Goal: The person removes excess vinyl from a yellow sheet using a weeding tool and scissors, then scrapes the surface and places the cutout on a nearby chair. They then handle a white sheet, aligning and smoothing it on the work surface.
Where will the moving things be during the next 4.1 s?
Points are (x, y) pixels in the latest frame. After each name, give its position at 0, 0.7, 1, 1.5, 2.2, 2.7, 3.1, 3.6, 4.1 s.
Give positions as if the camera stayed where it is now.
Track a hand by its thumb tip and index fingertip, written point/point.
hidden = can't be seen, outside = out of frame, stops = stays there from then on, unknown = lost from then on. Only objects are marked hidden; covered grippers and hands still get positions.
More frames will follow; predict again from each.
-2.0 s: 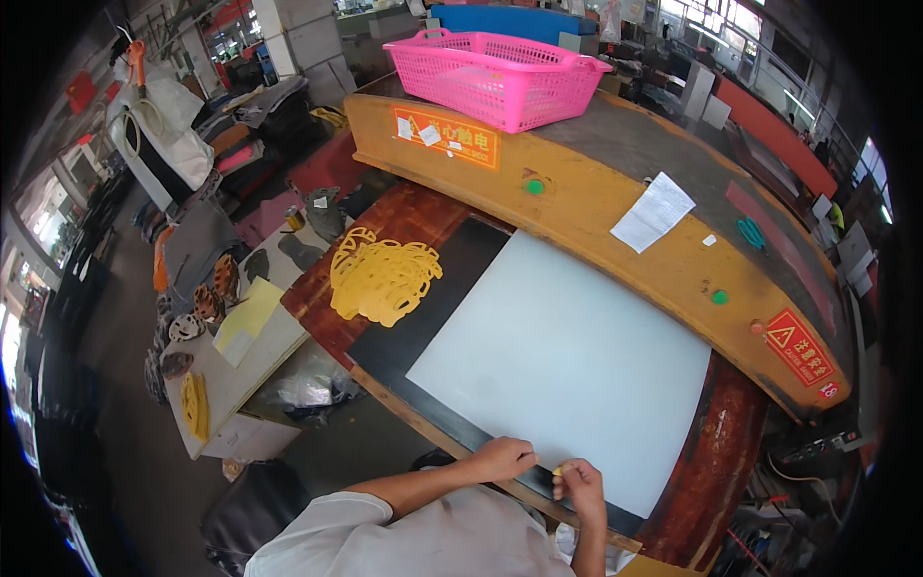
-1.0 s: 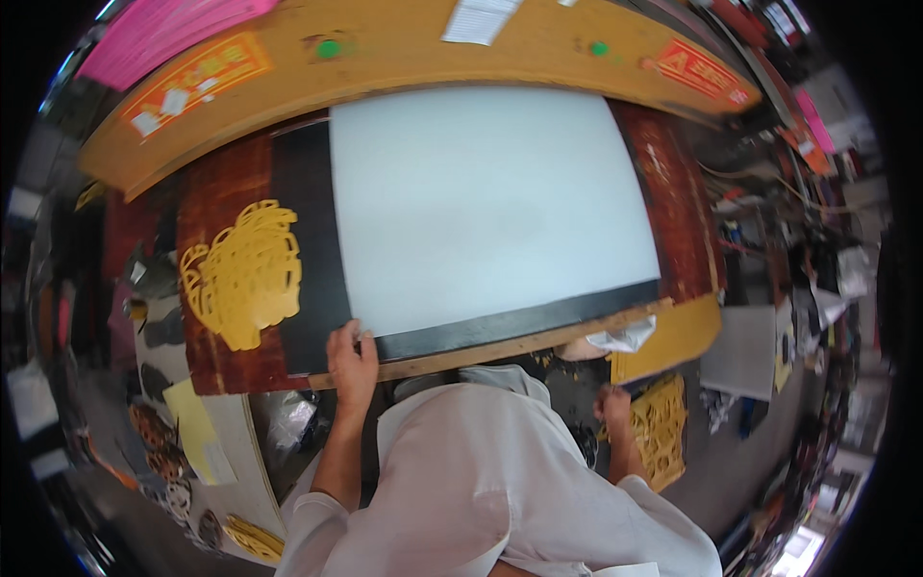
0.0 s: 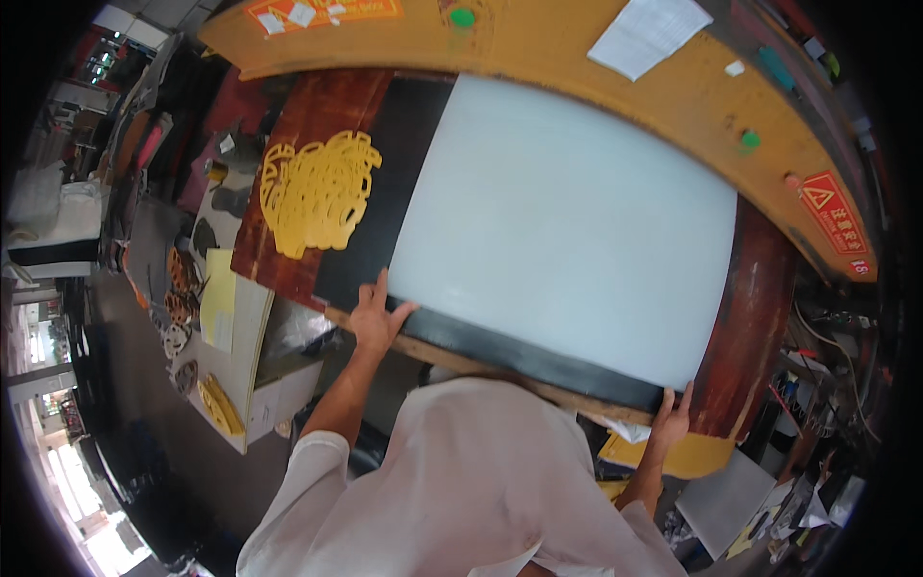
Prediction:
red-brown wooden sliding table: (526, 238) (511, 234) (517, 228) (548, 262) (585, 261) (551, 264) (511, 240) (458, 226) (464, 246)
white woven sack: (623, 428) (623, 428) (623, 428) (623, 428) (610, 434) (602, 421) (590, 416) stops
left hand: (415, 307)/(384, 272) (431, 323)/(418, 320) (450, 322)/(437, 335) (452, 309)/(444, 306) (577, 360)/(593, 338) (593, 369)/(606, 348) (455, 364)/(454, 351) (288, 322)/(286, 324) (269, 277)/(244, 290)
right hand: (669, 388)/(692, 383) (633, 387)/(639, 384) (600, 373)/(602, 375) (567, 341)/(570, 347) (568, 445)/(563, 442) (566, 431)/(563, 430) (589, 361)/(585, 357) (486, 315)/(489, 306) (490, 317)/(490, 315)

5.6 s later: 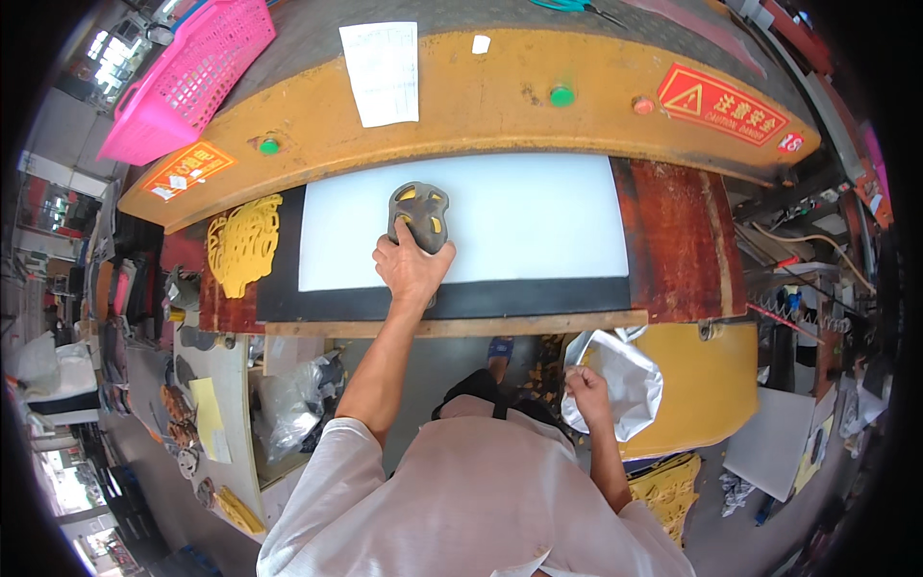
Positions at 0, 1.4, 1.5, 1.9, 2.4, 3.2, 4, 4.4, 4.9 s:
red-brown wooden sliding table: (469, 252) (469, 252) (469, 252) (469, 252) (497, 242) (574, 185) (608, 178) (619, 167) (619, 167)
dark sole-shaped cutting die with yellow bits: (418, 218) (428, 205) (426, 202) (433, 189) (433, 189) hidden hidden hidden hidden
white woven sack: (613, 384) (611, 384) (612, 385) (612, 385) (612, 384) (624, 374) stops
left hand: (446, 248)/(398, 222) (449, 248)/(416, 221) (445, 242)/(421, 218) (495, 259)/(484, 236) (570, 286)/(560, 289) (631, 219)/(627, 203) stops
right hand: (570, 373)/(565, 373) (603, 379)/(599, 380) (605, 382)/(600, 383) (604, 389)/(600, 391) (610, 395)/(606, 397) (677, 338)/(670, 344) (810, 210)/(808, 215) stops

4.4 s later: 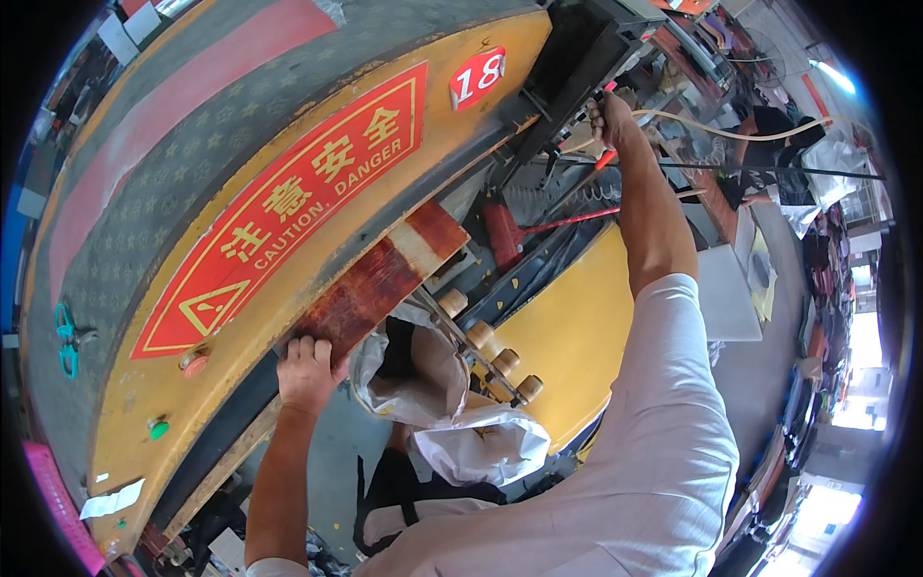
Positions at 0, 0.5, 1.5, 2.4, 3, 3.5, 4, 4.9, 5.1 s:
right hand: (600, 90)/(593, 103) (603, 88)/(603, 98) (620, 98)/(590, 106) (607, 87)/(600, 96) (601, 89)/(596, 106) (535, 234)/(541, 243) (514, 230)/(528, 224) (534, 222)/(542, 215) (518, 254)/(526, 247)

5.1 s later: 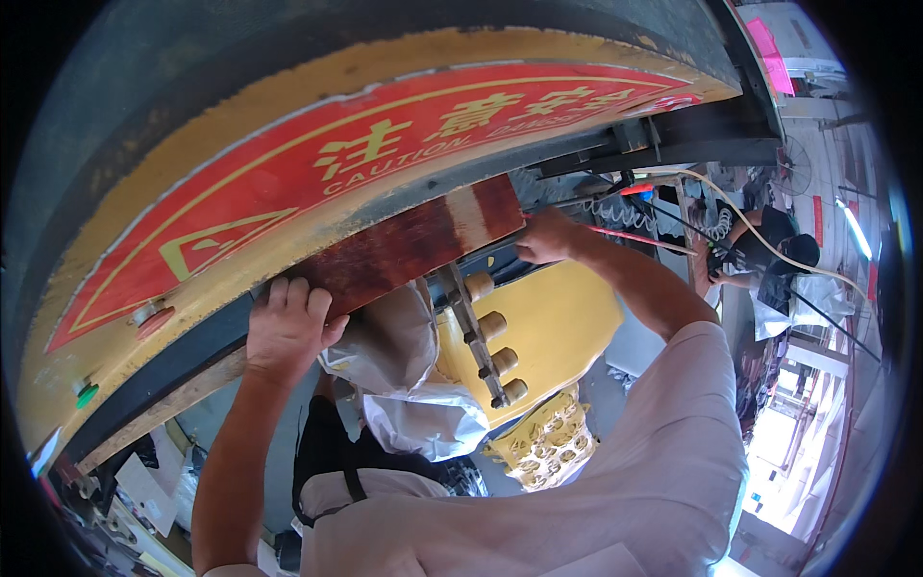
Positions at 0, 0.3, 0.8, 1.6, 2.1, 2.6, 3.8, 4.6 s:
left hand: (337, 319)/(317, 300) (337, 317)/(314, 302) (336, 318)/(314, 302) (333, 312)/(312, 297) (333, 312)/(313, 296) (332, 314)/(313, 297) (263, 272)/(243, 269) (244, 269)/(220, 260)
right hand: (533, 248)/(541, 243) (539, 230)/(549, 227) (553, 226)/(560, 222) (638, 189)/(647, 174) (681, 203)/(672, 185) (627, 169)/(619, 166) (461, 338)/(453, 337) (454, 319)/(444, 311)

